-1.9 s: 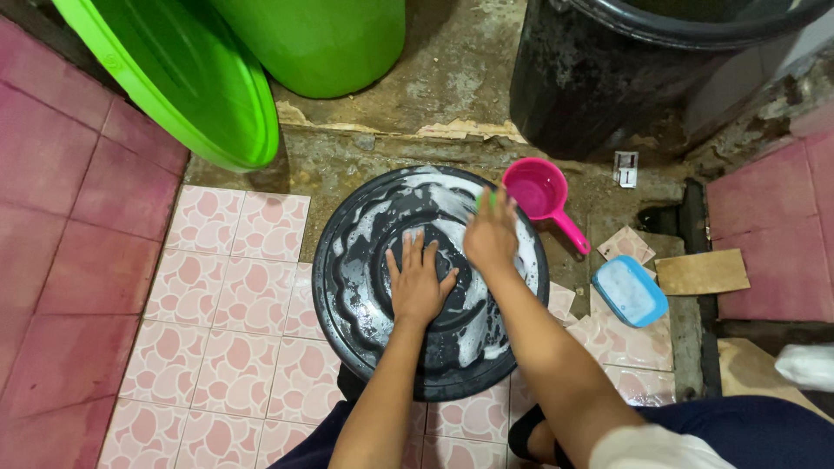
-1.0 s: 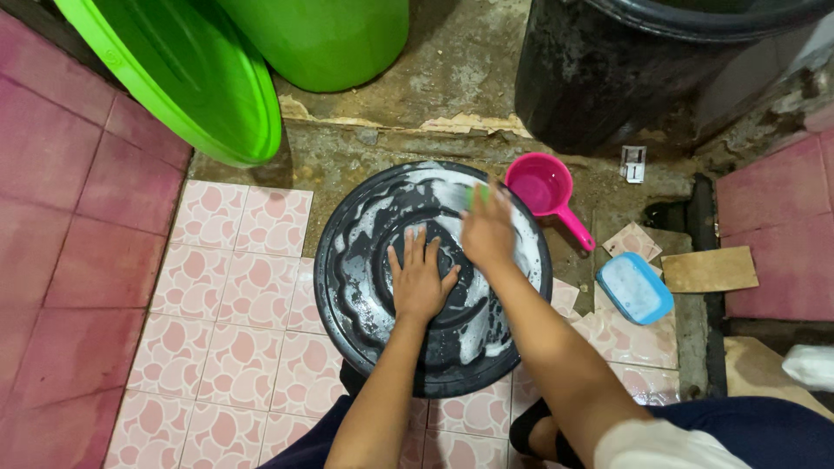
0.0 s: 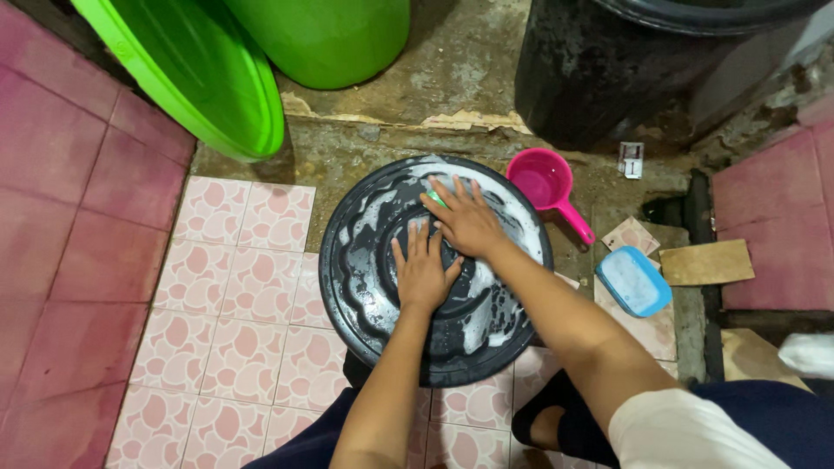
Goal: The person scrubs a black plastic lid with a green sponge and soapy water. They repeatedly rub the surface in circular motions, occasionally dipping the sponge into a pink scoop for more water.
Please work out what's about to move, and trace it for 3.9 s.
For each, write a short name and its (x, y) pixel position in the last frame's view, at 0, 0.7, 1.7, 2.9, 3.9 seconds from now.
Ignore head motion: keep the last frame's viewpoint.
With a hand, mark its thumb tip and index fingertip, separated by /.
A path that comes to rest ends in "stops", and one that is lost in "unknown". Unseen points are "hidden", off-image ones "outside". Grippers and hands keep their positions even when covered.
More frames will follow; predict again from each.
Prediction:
green sponge: (440, 201) (452, 206) (429, 207) (462, 254) (462, 202)
left hand: (461, 260)/(437, 227) (457, 262)/(438, 229) (441, 245)/(424, 220) (441, 240)/(424, 217) (433, 238)/(429, 222)
right hand: (437, 227)/(423, 196) (445, 228)/(433, 203) (430, 219)/(420, 199) (454, 273)/(458, 243) (453, 224)/(453, 191)

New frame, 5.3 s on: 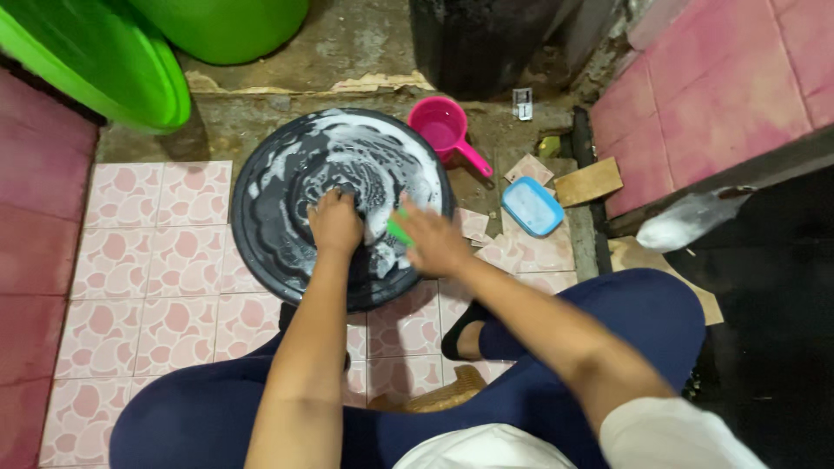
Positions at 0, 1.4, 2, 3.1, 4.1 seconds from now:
black plastic lid: (341, 208) (338, 190) (349, 188) (364, 180) (359, 188)
green sponge: (400, 231) (516, 203) (506, 125) (389, 195) (414, 188)
left hand: (352, 212)/(349, 196) (454, 192)/(457, 188) (331, 207)/(330, 201) (285, 231)/(260, 217) (286, 221)/(278, 218)
right hand: (412, 251)/(395, 212) (525, 217)/(525, 199) (521, 148)/(506, 111) (399, 217)/(389, 179) (423, 207)/(409, 173)

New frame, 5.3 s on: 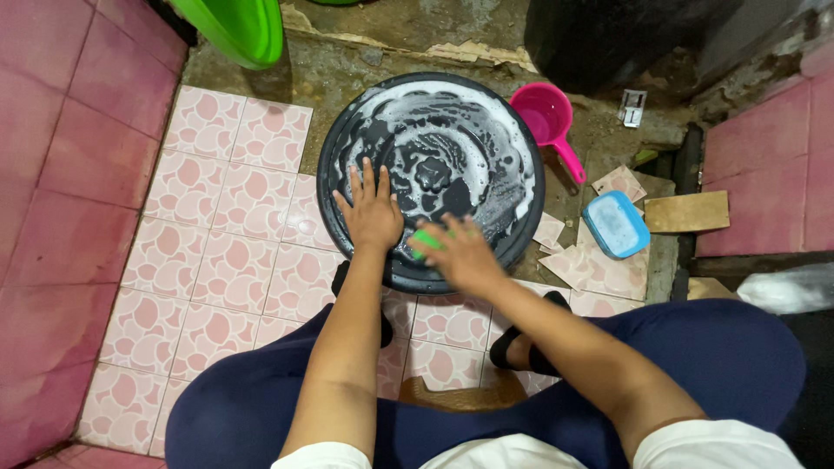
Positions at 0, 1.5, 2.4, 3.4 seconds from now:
green sponge: (426, 242) (428, 222) (469, 181) (484, 170)
right hand: (431, 260)/(410, 240) (433, 240)/(417, 218) (468, 202)/(458, 167) (481, 193)/(473, 158)

